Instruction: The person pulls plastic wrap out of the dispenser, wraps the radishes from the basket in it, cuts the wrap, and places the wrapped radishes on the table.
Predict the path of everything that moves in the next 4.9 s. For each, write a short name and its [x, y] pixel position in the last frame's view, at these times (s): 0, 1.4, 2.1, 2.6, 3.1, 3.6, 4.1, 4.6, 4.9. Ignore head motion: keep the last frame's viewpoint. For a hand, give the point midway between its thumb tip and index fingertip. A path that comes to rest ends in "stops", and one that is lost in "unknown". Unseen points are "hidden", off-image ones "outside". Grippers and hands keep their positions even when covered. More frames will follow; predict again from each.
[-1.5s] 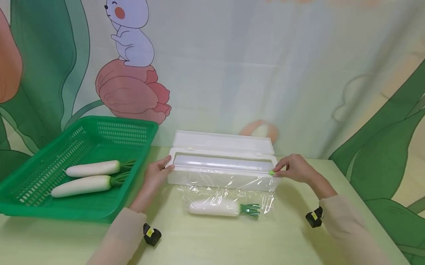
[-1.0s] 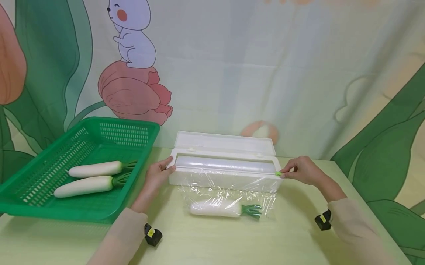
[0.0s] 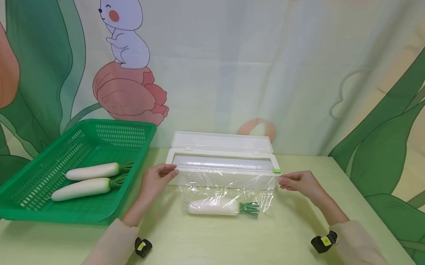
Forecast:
clear plastic wrap sheet: [227, 191] [227, 199] [228, 206] stops
left hand: [180, 165] [182, 174] [179, 189] [179, 188] [178, 199] [178, 202] [179, 195] [187, 198] [179, 199]
right hand: [274, 174] [276, 188] [277, 197] [275, 201] [274, 209] [271, 213] [273, 207] [261, 210] [263, 209]

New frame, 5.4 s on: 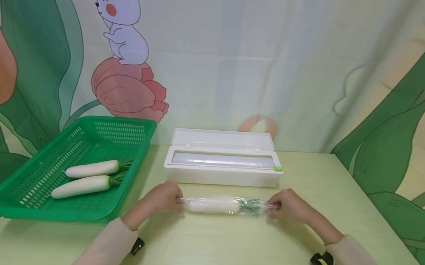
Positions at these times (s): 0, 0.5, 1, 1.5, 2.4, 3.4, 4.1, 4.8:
white radish with green stalks: [221, 205] [222, 206] [223, 211] [224, 211] [224, 221] [225, 216] [225, 225] [225, 221]
clear plastic wrap sheet: [226, 205] [226, 206] [225, 211] [226, 212] [225, 221] [227, 216] [226, 224] [227, 221]
left hand: [182, 201] [192, 195] [190, 207] [191, 204] [187, 215] [189, 205] [187, 216] [188, 213]
right hand: [262, 205] [261, 197] [261, 210] [261, 209] [262, 216] [264, 211] stops

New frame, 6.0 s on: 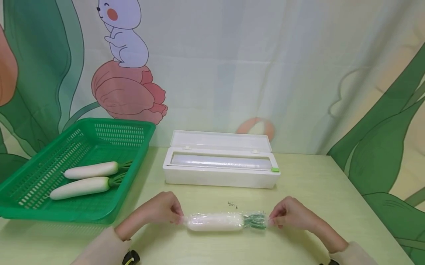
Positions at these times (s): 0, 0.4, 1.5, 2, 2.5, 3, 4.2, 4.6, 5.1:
white radish with green stalks: [224, 222] [224, 226] [223, 218] [223, 220] [223, 218] [222, 219] [266, 206] [313, 193] [315, 184]
clear plastic wrap sheet: [226, 222] [225, 226] [225, 218] [223, 220] [224, 218] [221, 219] [264, 206] [311, 193] [312, 184]
left hand: [184, 214] [185, 217] [186, 208] [182, 211] [181, 208] [180, 205] [175, 202] [176, 200] [177, 167]
right hand: [265, 216] [265, 217] [262, 213] [263, 214] [263, 209] [236, 206] [266, 200] [306, 189] [307, 179]

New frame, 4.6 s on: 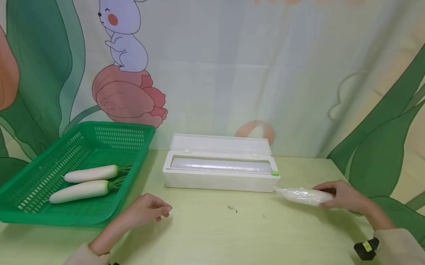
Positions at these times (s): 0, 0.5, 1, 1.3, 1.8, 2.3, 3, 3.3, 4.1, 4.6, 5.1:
white radish with green stalks: [313, 197] [316, 187] stops
clear plastic wrap sheet: [311, 197] [313, 187] [314, 188] [312, 188] [308, 190] [309, 189] stops
left hand: [175, 203] [176, 170] [175, 160] [175, 161] [175, 161] [175, 161] [180, 160] [183, 162] [181, 157] stops
right hand: [306, 192] [308, 183] [306, 184] [306, 184] [303, 184] [299, 177] [261, 168] [257, 169] [258, 164] [258, 165] [262, 164]

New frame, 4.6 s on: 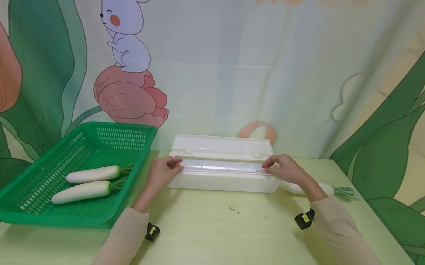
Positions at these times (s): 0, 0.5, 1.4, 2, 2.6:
clear plastic wrap sheet: [222, 168] [224, 166] [224, 150] [228, 135] [230, 120]
left hand: [185, 160] [183, 159] [176, 133] [171, 110] [160, 88]
right hand: [260, 166] [263, 164] [274, 137] [287, 115] [306, 93]

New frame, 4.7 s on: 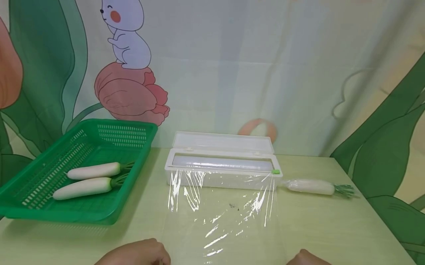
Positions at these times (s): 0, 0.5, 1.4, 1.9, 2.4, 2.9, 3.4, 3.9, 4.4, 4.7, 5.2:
white radish with green stalks: [90, 187] [90, 187] [90, 187] [90, 187] [90, 187] [90, 187] [91, 186] [91, 189] [93, 165] [108, 153] [201, 194]

